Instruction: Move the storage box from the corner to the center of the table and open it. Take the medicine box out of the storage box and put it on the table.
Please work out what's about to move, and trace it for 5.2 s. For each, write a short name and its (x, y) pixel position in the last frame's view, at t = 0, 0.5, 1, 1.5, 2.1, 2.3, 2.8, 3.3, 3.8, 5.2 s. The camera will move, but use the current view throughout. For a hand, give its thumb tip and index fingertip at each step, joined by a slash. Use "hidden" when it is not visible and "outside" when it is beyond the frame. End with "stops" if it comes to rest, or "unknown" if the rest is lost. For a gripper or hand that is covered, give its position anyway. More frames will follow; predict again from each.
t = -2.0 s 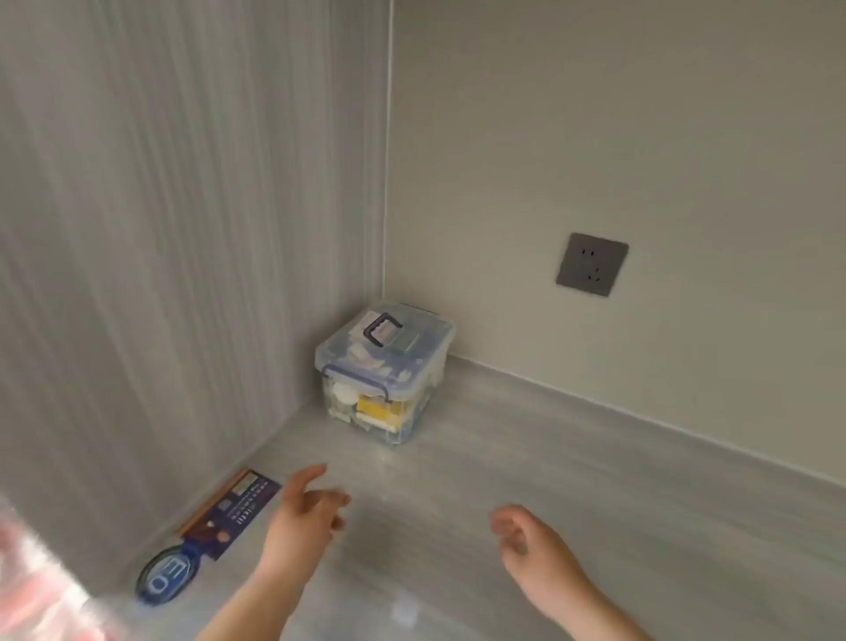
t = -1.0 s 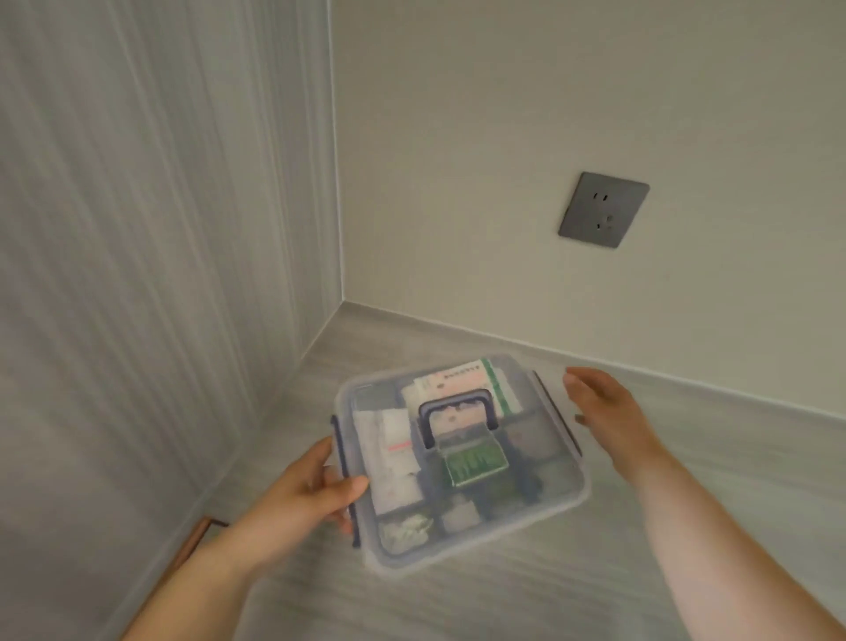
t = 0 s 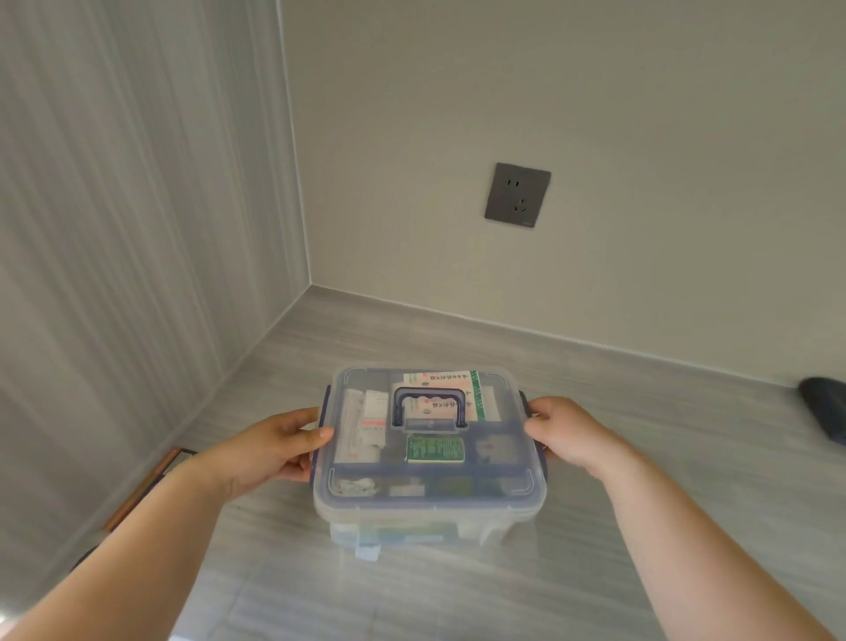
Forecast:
clear lid with blue handle: (430, 440) (426, 438) (426, 438) (426, 438) (430, 437) (429, 425) (528, 304) (506, 373) stops
blue compartment tray: (430, 445) (429, 440) (429, 440) (429, 440) (429, 440) (429, 440) (429, 440) (429, 440) (429, 440) (367, 302)
strip of adhesive bandages: (444, 397) (440, 391) (440, 391) (440, 391) (440, 391) (440, 391) (440, 391) (440, 391) (440, 391) (374, 267)
left hand: (336, 441)/(355, 416) (341, 428)/(340, 403) (323, 428)/(329, 441) (280, 426)/(285, 394) (303, 449)/(310, 417) (287, 447)/(315, 422) (375, 403)/(372, 363) (401, 411)/(378, 367) (406, 411)/(380, 372) (294, 290)/(296, 262)
right hand: (527, 424)/(511, 432) (540, 396)/(546, 371) (403, 428)/(405, 378) (429, 396)/(417, 363) (444, 404)/(431, 384) (441, 400)/(430, 387) (528, 282)/(525, 278) (514, 352)/(510, 355) (483, 354)/(477, 353) (418, 282)/(414, 281)

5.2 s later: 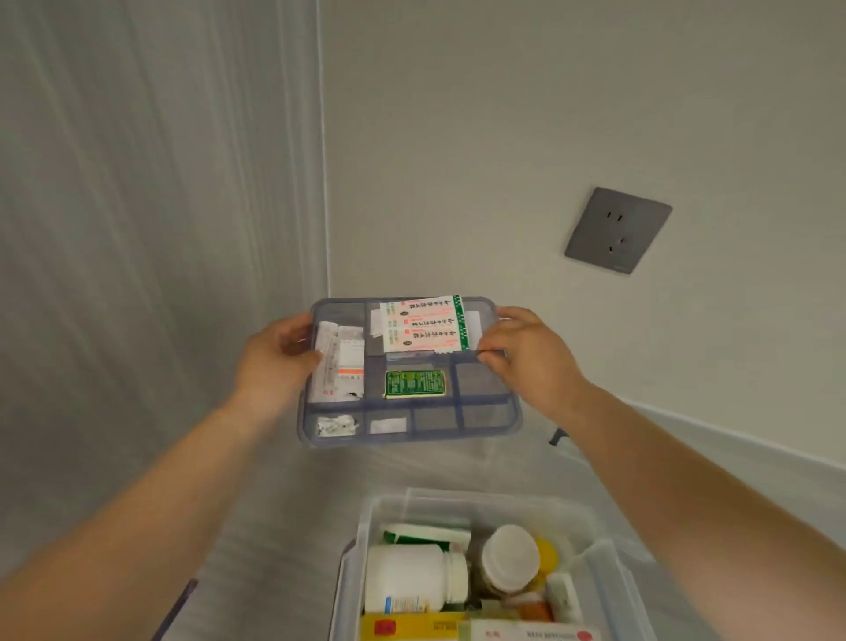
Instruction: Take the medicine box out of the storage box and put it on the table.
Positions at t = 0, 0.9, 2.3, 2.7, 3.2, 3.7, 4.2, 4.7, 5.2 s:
blue compartment tray: (410, 370) (394, 414) stops
white medicine box with landscape picture: (531, 632) (531, 632) outside (644, 622) (648, 589) (636, 581) stops
yellow medicine box: (412, 626) (412, 626) (412, 626) (412, 626) (412, 626) (412, 626) outside outside outside
strip of adhesive bandages: (424, 324) (403, 384) stops
left hand: (313, 351)/(318, 309) (325, 392)/(318, 376) (396, 614)/(399, 562) (450, 640)/(429, 566) outside outside outside outside outside
right hand: (481, 348)/(473, 342) (454, 389)/(440, 378) outside/(497, 617) (661, 633)/(648, 581) (636, 589)/(629, 537) (646, 548)/(641, 518) outside outside/(554, 626) outside

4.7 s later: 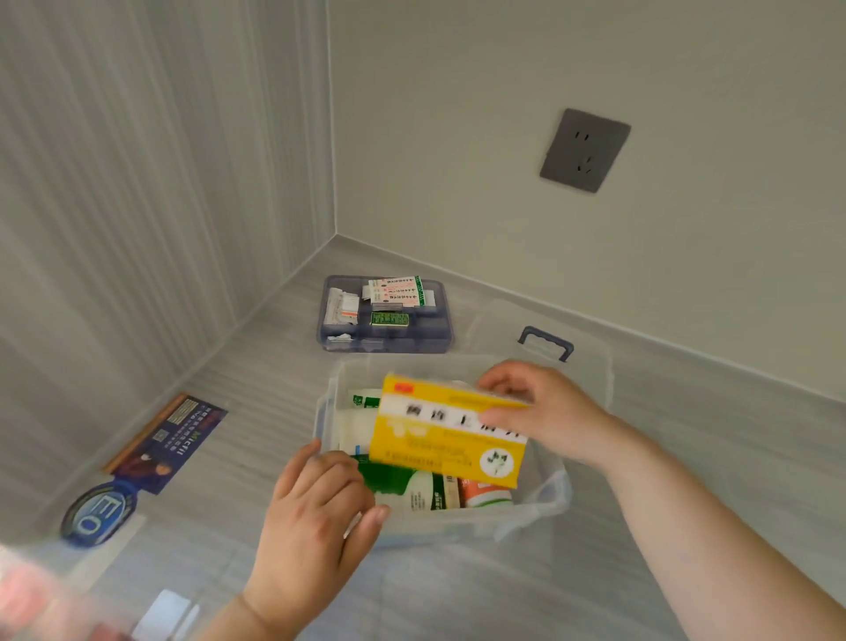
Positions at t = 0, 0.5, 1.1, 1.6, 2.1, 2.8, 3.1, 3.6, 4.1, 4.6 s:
yellow medicine box: (449, 431) (672, 527) (597, 529) stops
green and white medicine box: (407, 485) (407, 485) (407, 485) (346, 476) (355, 479) (365, 462) (503, 441) (563, 623) (541, 622) (541, 622)
left hand: (387, 488)/(364, 513) (496, 505)/(486, 509) (447, 517)/(428, 522) (304, 465)/(309, 488) (297, 464)/(310, 488) (299, 466)/(309, 493) (302, 468)/(309, 493) (349, 477)/(319, 494) (334, 482)/(311, 507) (315, 480)/(307, 503)
right hand: (472, 417)/(473, 394) (702, 524)/(698, 508) (622, 482)/(616, 456) (361, 492)/(370, 464) (342, 492)/(349, 448) (378, 435)/(375, 413) (532, 440)/(525, 424) (578, 600)/(584, 582) (394, 479)/(378, 480) (381, 495)/(400, 495)

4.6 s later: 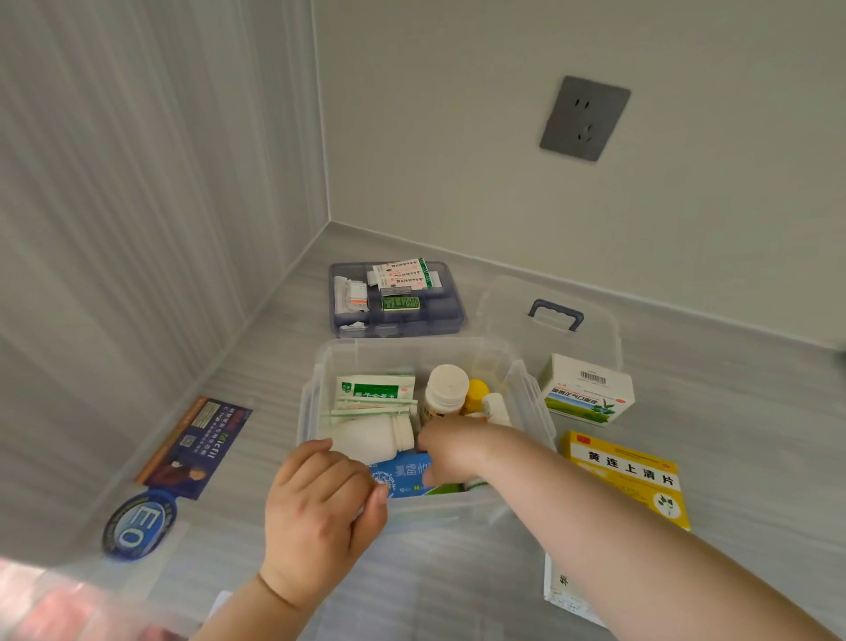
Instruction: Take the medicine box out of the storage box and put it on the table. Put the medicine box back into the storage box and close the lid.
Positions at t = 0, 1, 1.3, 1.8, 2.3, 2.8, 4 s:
green and white medicine box: (568, 589) (568, 589) (568, 589) (568, 589) (586, 571) (615, 577) (400, 480)
blue medicine box: (412, 476) (702, 490) (756, 587) (741, 578) stops
white pill bottle with blue-striped label: (370, 437) hidden hidden hidden hidden hidden (376, 371)
left hand: (379, 466)/(363, 490) (509, 529)/(495, 497) (515, 513)/(499, 492) (571, 545)/(525, 507) (461, 454)/(504, 479) (382, 476)/(400, 470) (377, 398)/(380, 334)
right hand: (425, 475)/(444, 473) (733, 506)/(713, 479) (791, 603)/(764, 575) (755, 534)/(764, 509) (606, 603)/(597, 509) (616, 586)/(613, 552) (405, 460)/(400, 458)

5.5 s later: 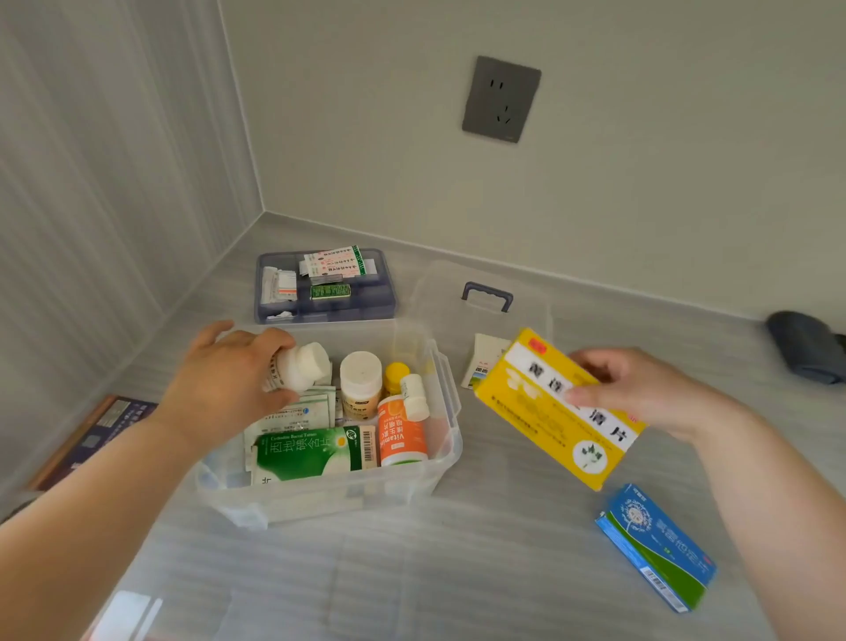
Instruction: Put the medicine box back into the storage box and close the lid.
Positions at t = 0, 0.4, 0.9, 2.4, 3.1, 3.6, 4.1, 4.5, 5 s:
blue compartment tray: (324, 286) (324, 286) (324, 286) (324, 286) (324, 286) (324, 286) (323, 284) (325, 289) (333, 216)
white medicine box with landscape picture: (485, 359) (485, 359) (485, 359) (408, 324) (369, 440) (365, 440) (369, 447) stops
yellow medicine box: (559, 408) (373, 367) (306, 453) (276, 455) stops
white pill bottle with blue-striped label: (296, 369) (267, 333) (276, 343) (284, 399) stops
strip of adhesive bandages: (333, 263) (333, 263) (333, 263) (333, 263) (333, 263) (333, 263) (333, 262) (346, 267) (366, 188)
left hand: (289, 397)/(285, 345) (272, 362)/(253, 307) (280, 366)/(265, 308) (232, 359)/(235, 322) (232, 357)/(246, 327) (243, 360)/(249, 329) (249, 327)/(266, 307) (255, 330)/(267, 311) (225, 319)/(238, 298)
right hand: (557, 400)/(544, 379) (368, 357)/(358, 327) (303, 431)/(293, 416) (431, 338)/(412, 289) (364, 414)/(364, 411) (355, 406)/(345, 383) (381, 286)/(366, 273) (374, 279)/(373, 284) (400, 222)/(395, 221)

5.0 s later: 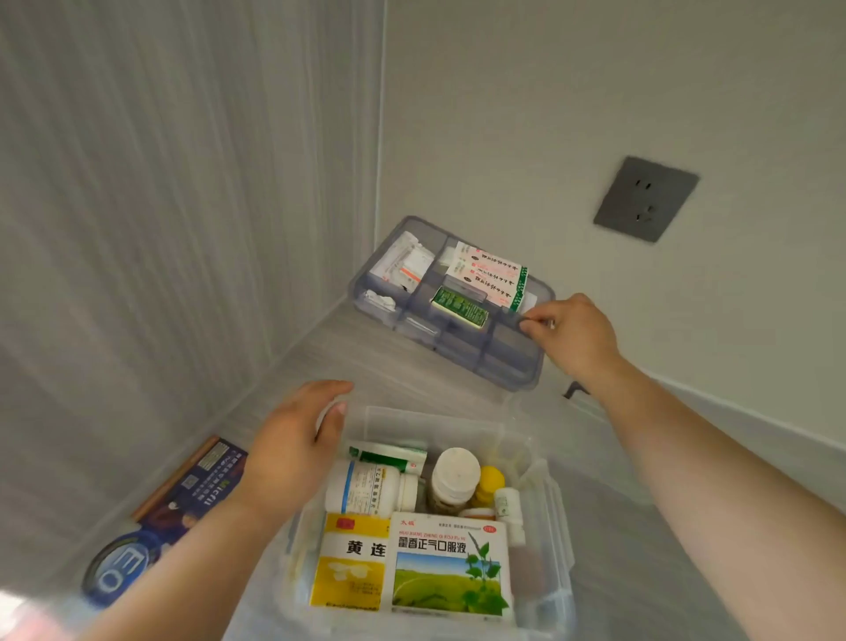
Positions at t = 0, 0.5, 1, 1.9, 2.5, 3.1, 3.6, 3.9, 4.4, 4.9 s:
clear lid with blue handle: (592, 412) (592, 412) (592, 412) (592, 412) (592, 412) (592, 412) (588, 417) (621, 384) (606, 424) (631, 464)
blue compartment tray: (452, 303) (450, 468) (437, 522) (431, 525) stops
strip of adhesive bandages: (486, 275) (478, 411) (454, 457) (456, 441) (456, 441) (456, 441) (456, 441) (456, 441) (456, 441) (479, 461)
left hand: (337, 399)/(351, 377) (294, 419)/(332, 420) (330, 504)/(311, 436) (321, 505)/(291, 465) (318, 503)/(311, 447) (303, 470)/(307, 442) (298, 473)/(309, 448) (301, 469)/(304, 442) (365, 421)/(360, 383) (483, 443)/(490, 411)
right hand: (520, 318)/(514, 315) (534, 463)/(524, 457) (512, 494)/(503, 482) (523, 499)/(545, 484) (526, 509)/(530, 467) (579, 473)/(571, 456) (614, 406)/(598, 401) (643, 349)/(631, 342) (600, 361)/(591, 368) (638, 411)/(618, 408)

